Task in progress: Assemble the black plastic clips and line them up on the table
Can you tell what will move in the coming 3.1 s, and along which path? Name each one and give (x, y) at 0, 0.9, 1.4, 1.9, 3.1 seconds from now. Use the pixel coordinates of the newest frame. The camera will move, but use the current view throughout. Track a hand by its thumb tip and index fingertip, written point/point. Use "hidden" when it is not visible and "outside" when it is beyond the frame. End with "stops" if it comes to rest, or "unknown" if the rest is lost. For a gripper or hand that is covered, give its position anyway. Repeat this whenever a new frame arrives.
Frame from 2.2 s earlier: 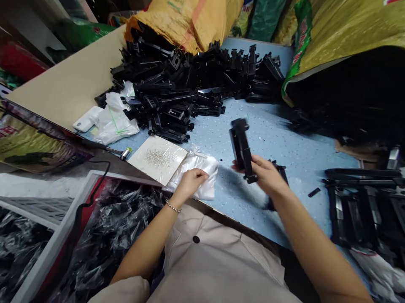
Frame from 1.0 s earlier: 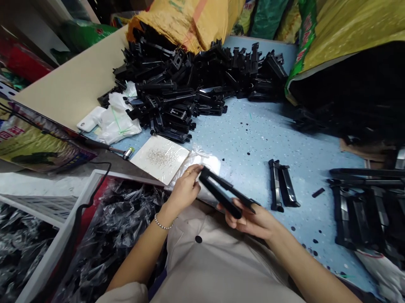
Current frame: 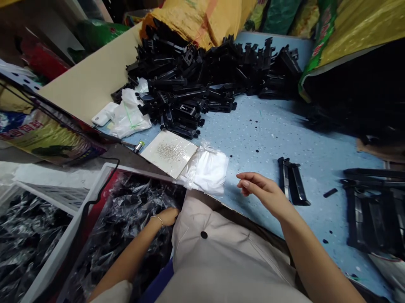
black plastic clip pair: (292, 181) (268, 165) (244, 159) (214, 172) hidden
left hand: (180, 222)/(182, 222) (217, 175)/(213, 179) (200, 176)/(210, 168) (215, 201)/(234, 180) unknown
right hand: (244, 182)/(237, 178) (265, 179)/(261, 180) (240, 175)/(237, 173) (217, 183)/(216, 184) (198, 138)/(194, 135)

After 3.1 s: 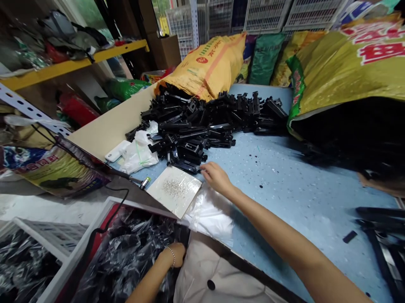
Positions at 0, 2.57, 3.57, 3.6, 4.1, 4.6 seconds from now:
black plastic clip pair: hidden (206, 138) (321, 235) (316, 233) (273, 209) (300, 240)
black plastic clip pair: hidden hidden (224, 151) (224, 151) (224, 151) (231, 164)
right hand: (202, 175)/(198, 172) outside/(403, 225) (278, 198)/(274, 203) (278, 198)/(273, 205) (259, 200)/(261, 212) unknown

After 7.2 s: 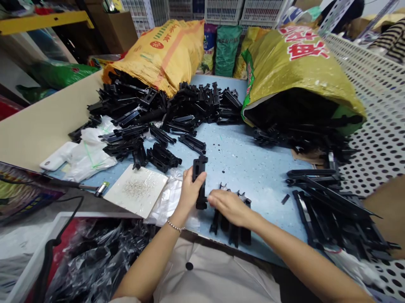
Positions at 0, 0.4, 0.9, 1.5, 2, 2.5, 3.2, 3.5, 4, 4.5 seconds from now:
black plastic clip pair: (240, 227) (240, 227) (240, 227) (240, 227) (240, 227) (240, 227) (240, 227) (258, 221) (257, 201) (257, 201)
black plastic clip pair: (200, 181) (218, 210) (226, 188) stops
black plastic clip pair: (192, 144) (194, 146) (209, 196) (204, 194) (216, 210) (216, 188) stops
black plastic clip pair: (166, 156) (166, 156) (166, 156) (166, 156) (165, 155) (198, 183) (209, 189) (210, 205) (208, 242) (222, 185)
left hand: (204, 175)/(202, 170) (213, 194)/(210, 183) (214, 181)/(215, 178) (210, 184)/(209, 180) (214, 197)/(213, 183) (200, 179)/(201, 174) (212, 185)/(212, 181) (212, 190)/(210, 188) (210, 211)/(214, 233) (191, 206)/(187, 211)
right hand: (210, 193)/(212, 203) (200, 146)/(198, 145) (215, 177)/(215, 174) (234, 208)/(234, 210) (173, 161)/(174, 153) (214, 180)/(210, 176) (229, 214)/(227, 217) (261, 211)/(265, 199) (230, 228)/(218, 216) (223, 201)/(217, 202)

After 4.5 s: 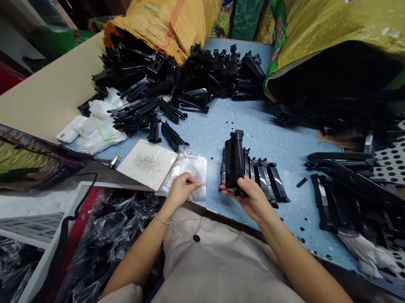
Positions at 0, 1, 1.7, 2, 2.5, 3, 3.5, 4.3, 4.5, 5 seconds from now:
black plastic clip pair: (245, 164) (245, 164) (245, 164) (245, 164) (245, 164) (245, 164) (245, 164) (245, 164) (236, 175) (206, 176)
black plastic clip pair: (226, 167) (226, 167) (226, 167) (228, 170) (221, 160) (212, 162) (207, 192) hidden hidden hidden
black plastic clip pair: (235, 163) (206, 189) hidden hidden hidden hidden hidden hidden hidden hidden
small clear plastic bag: hidden hidden (186, 177) (186, 177) (187, 172) (187, 173) (187, 168) hidden hidden hidden
left hand: (201, 183)/(197, 187) (187, 198)/(195, 172) (136, 219)/(140, 214) (180, 200)/(179, 202) (196, 183)/(193, 188) (182, 187)/(190, 184) (182, 189)/(188, 166) (139, 212)/(142, 203) (186, 198)/(184, 194) (196, 182)/(193, 185)
right hand: (237, 179)/(229, 180) (214, 186)/(202, 206) (208, 199)/(201, 193) (229, 175)/(234, 176) (225, 169)/(226, 165) (211, 169)/(211, 172) (215, 195)/(207, 202) (244, 162)/(231, 156) (241, 158)/(230, 159) (214, 186)/(208, 186)

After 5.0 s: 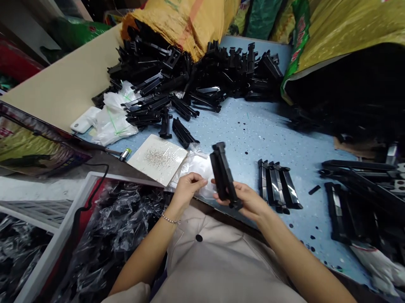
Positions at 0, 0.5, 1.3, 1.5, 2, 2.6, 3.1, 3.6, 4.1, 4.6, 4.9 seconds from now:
black plastic clip pair: (267, 182) (267, 182) (267, 182) (267, 182) (261, 185) (237, 168) (232, 157) (219, 157) (218, 188) (208, 179) (146, 219)
black plastic clip pair: (224, 175) (238, 177) (184, 227) (155, 217) hidden hidden hidden hidden hidden hidden hidden
small clear plastic bag: (196, 168) (198, 170) (183, 201) (157, 215) hidden hidden hidden hidden hidden hidden hidden
small clear plastic bag: hidden hidden hidden (199, 174) (199, 174) (199, 171) (199, 171) (197, 171) (198, 166) (202, 173) (148, 217)
left hand: (206, 181)/(203, 184) (195, 185)/(206, 181) (195, 246)/(208, 218) (158, 222)/(162, 210) (205, 197)/(203, 200) (206, 178)/(202, 177) (209, 179)/(205, 181) (194, 178)/(200, 177) (190, 182)/(196, 162) (222, 212)/(232, 190) (151, 222)/(152, 216)
right hand: (226, 186)/(219, 186) (240, 190)/(235, 190) (203, 224)/(196, 222) (204, 214)/(197, 209) (267, 190)/(272, 185) (236, 176)/(232, 180) (228, 164)/(226, 168) (218, 164)/(217, 169) (222, 192)/(216, 201) (214, 191)/(214, 192) (221, 196)/(215, 191)

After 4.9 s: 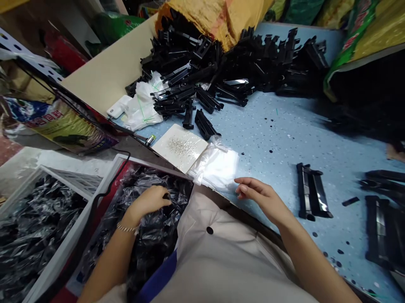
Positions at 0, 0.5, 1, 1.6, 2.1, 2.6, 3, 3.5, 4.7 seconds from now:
black plastic clip pair: (313, 192) (312, 191) (291, 175) (258, 146) (253, 151) (237, 181) (201, 181) hidden hidden
small clear plastic bag: (218, 167) (218, 167) (218, 164) (218, 163) (218, 162) (217, 161) (201, 174) hidden hidden
left hand: (169, 203)/(170, 198) (191, 200)/(188, 203) (225, 170)/(223, 173) (228, 174)/(221, 175) (205, 172)/(216, 166) (220, 189)/(234, 170) (210, 212)/(218, 196) (176, 198)/(173, 194) (273, 184)/(264, 148)
right hand: (241, 189)/(234, 184) (312, 197)/(319, 192) (283, 188)/(279, 185) (251, 157)/(246, 156) (251, 164)/(246, 165) (235, 186)/(231, 191) (226, 202)/(217, 189) (237, 184)/(232, 182) (288, 155)/(279, 144)

